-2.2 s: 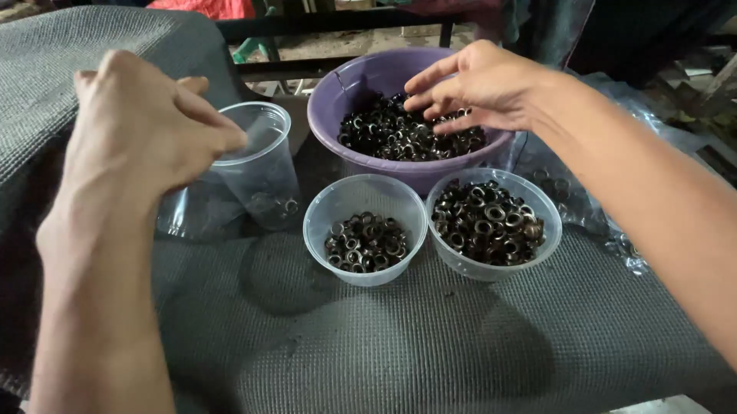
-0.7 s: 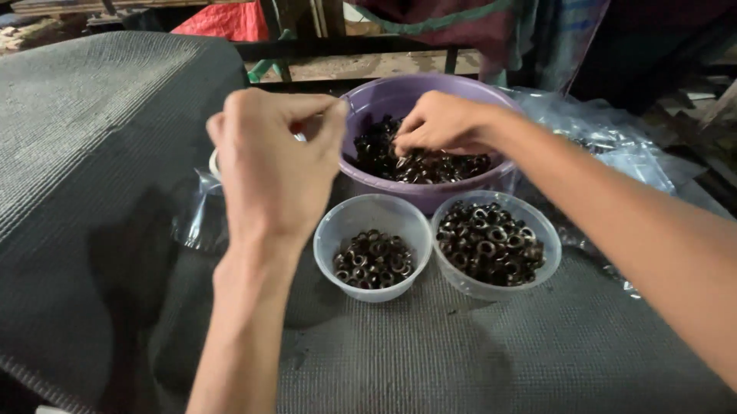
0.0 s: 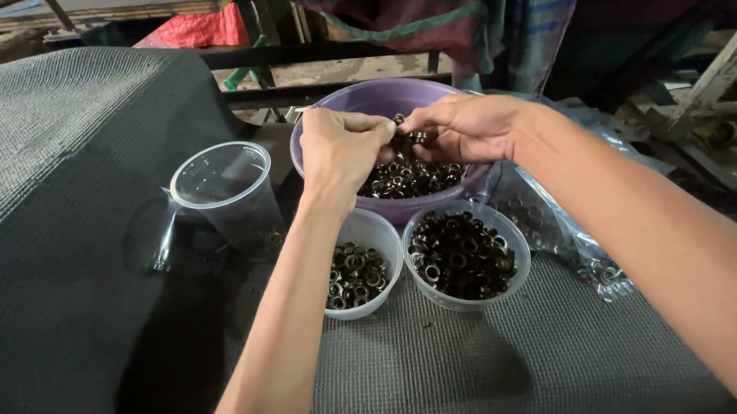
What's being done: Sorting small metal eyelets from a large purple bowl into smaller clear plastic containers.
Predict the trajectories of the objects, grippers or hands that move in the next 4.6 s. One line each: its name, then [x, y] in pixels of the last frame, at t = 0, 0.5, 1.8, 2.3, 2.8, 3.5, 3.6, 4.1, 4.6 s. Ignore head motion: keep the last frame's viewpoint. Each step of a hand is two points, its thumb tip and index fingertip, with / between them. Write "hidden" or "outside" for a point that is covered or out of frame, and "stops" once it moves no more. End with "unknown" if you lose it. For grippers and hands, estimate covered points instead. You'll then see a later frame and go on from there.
left hand: [387, 127]/[395, 118] [377, 135]/[387, 122] [385, 131]/[383, 130] [385, 138]/[390, 128] [346, 102]/[321, 59] [339, 106]/[342, 92] [378, 120]/[377, 106] [392, 144]/[389, 133] [382, 128]/[384, 123]
right hand: [398, 128]/[405, 128] [395, 144]/[391, 145] [396, 135]/[391, 133] [393, 134]/[392, 129] [408, 117]/[399, 117] [401, 120]/[399, 124] [399, 121]/[396, 122] [405, 109]/[401, 119] [407, 116]/[396, 125]

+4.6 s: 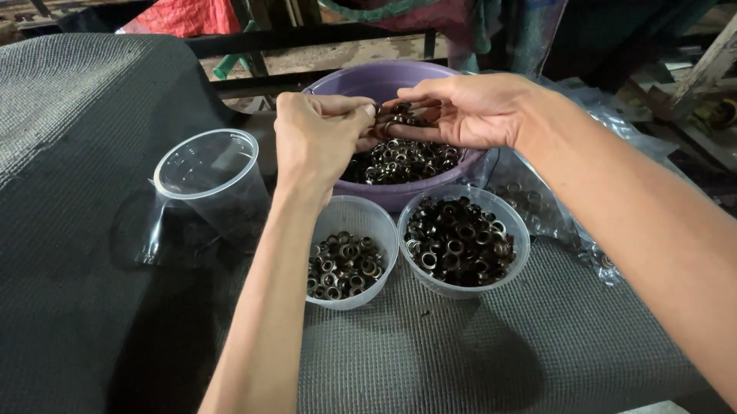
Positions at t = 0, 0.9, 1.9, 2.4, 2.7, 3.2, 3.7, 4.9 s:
left hand: [374, 109]/[375, 104] [391, 121]/[408, 109] [353, 126]/[356, 117] [373, 127]/[376, 115] [366, 116]/[370, 116] [359, 119]/[365, 108] [360, 131]/[366, 133] [407, 104]/[414, 98]
right hand: [400, 96]/[388, 106] [397, 90]/[396, 101] [406, 92]/[384, 107] [407, 90]/[395, 99] [398, 98]/[389, 98] [395, 86]/[391, 98] [399, 92]/[399, 95] [391, 109]/[388, 98]

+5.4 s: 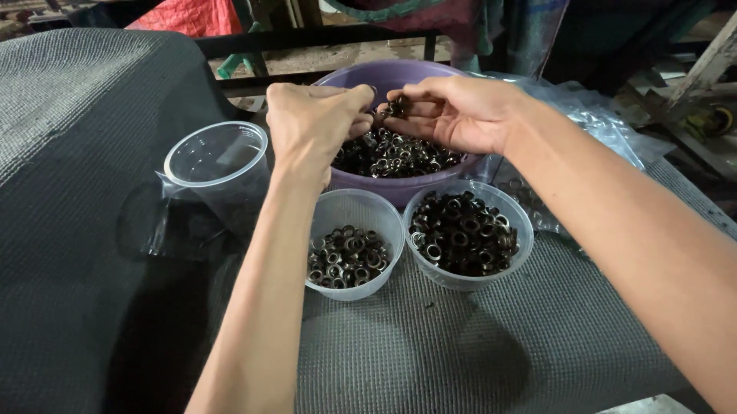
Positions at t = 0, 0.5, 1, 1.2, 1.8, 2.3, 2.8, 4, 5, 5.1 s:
thin metal ring: [372, 91] [368, 88] [368, 89] [367, 61] hidden hidden hidden hidden hidden hidden
left hand: [365, 100]/[365, 103] [362, 101]/[364, 104] [362, 100]/[365, 107] [359, 77]/[359, 78] [222, 172]/[219, 165] [237, 102]/[221, 91] [341, 108]/[354, 101] [400, 113]/[409, 97] [370, 97]/[375, 84] [371, 94]/[374, 83]
right hand: [405, 93]/[398, 90] [401, 97]/[392, 91] [398, 82]/[402, 84] [403, 107]/[404, 94] [390, 125]/[395, 115] [371, 166]/[370, 160] [397, 128]/[391, 124] [407, 89]/[403, 93] [369, 100]/[373, 98] [373, 97]/[379, 99]

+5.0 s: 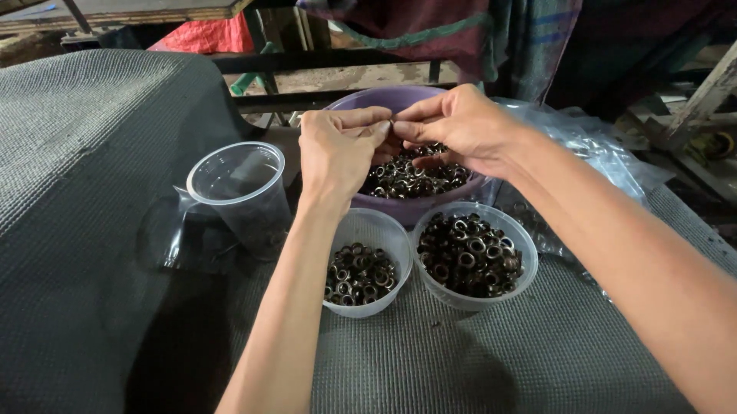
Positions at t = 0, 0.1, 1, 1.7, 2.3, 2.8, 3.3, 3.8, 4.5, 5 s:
left hand: [383, 124]/[388, 111] [384, 121]/[387, 111] [368, 165]/[394, 143] [398, 125]/[393, 127] [389, 130]/[389, 120] [399, 136]/[396, 129] [393, 134]/[392, 128] [374, 162]/[383, 157] [388, 169]/[373, 150] [385, 175]/[377, 156]
right hand: [382, 126]/[385, 123] [386, 124]/[390, 125] [423, 159]/[410, 159] [423, 129]/[405, 115] [421, 124]/[410, 110] [419, 115]/[418, 105] [416, 122]/[408, 109] [427, 141]/[438, 138] [394, 155]/[433, 175] [391, 178]/[403, 185]

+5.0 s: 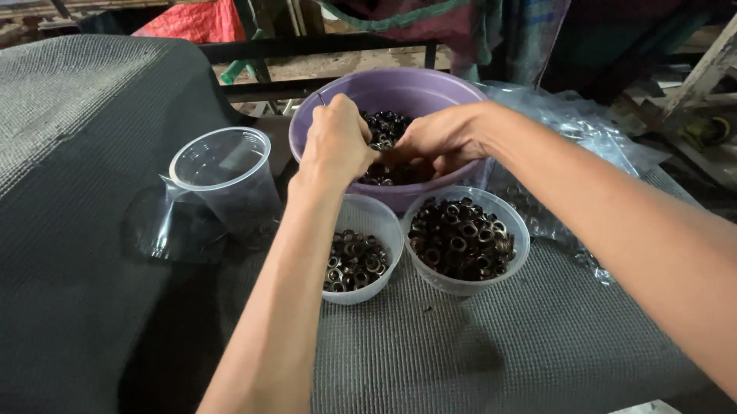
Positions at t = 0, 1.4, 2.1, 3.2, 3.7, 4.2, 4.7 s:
left hand: [375, 160]/[366, 140] [377, 106]/[395, 112] [362, 131]/[364, 130] [403, 139]/[372, 118] [378, 132]/[376, 123] [362, 126]/[371, 108] [385, 122]/[399, 113]
right hand: [381, 163]/[394, 171] [395, 82]/[388, 122] [404, 73]/[387, 118] [397, 95]/[385, 113] [390, 98]/[378, 118] [398, 92]/[388, 112] [397, 87]/[386, 107]

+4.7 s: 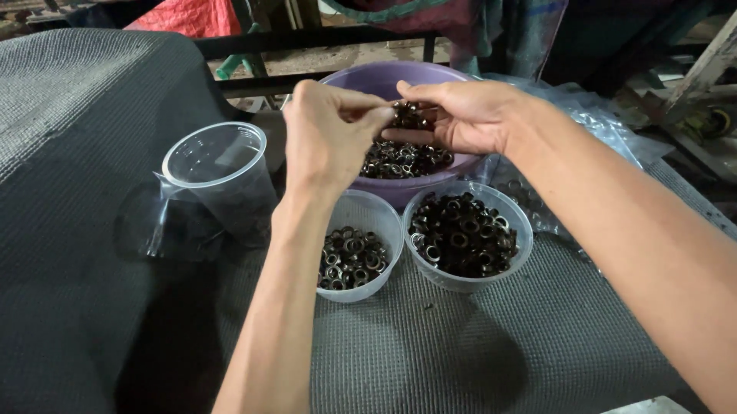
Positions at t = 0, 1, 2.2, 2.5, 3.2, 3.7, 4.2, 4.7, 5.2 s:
handful of dark metal eyelets: [410, 116] [393, 117] [390, 112] [390, 110] [387, 107] [399, 107] [398, 108] [398, 105] [397, 101]
left hand: [383, 115]/[397, 106] [372, 113]/[381, 96] [377, 86]/[373, 85] [217, 114]/[228, 128] [253, 103]/[245, 101] [381, 114]/[377, 95] [352, 107]/[357, 91] [347, 95]/[351, 83] [364, 114]/[357, 86]
right hand: [395, 79]/[384, 100] [399, 80]/[407, 98] [392, 88]/[381, 99] [397, 88]/[390, 100] [390, 89]/[389, 100] [401, 82]/[390, 95] [400, 83]/[389, 94] [409, 72]/[389, 88] [394, 93]/[389, 95]

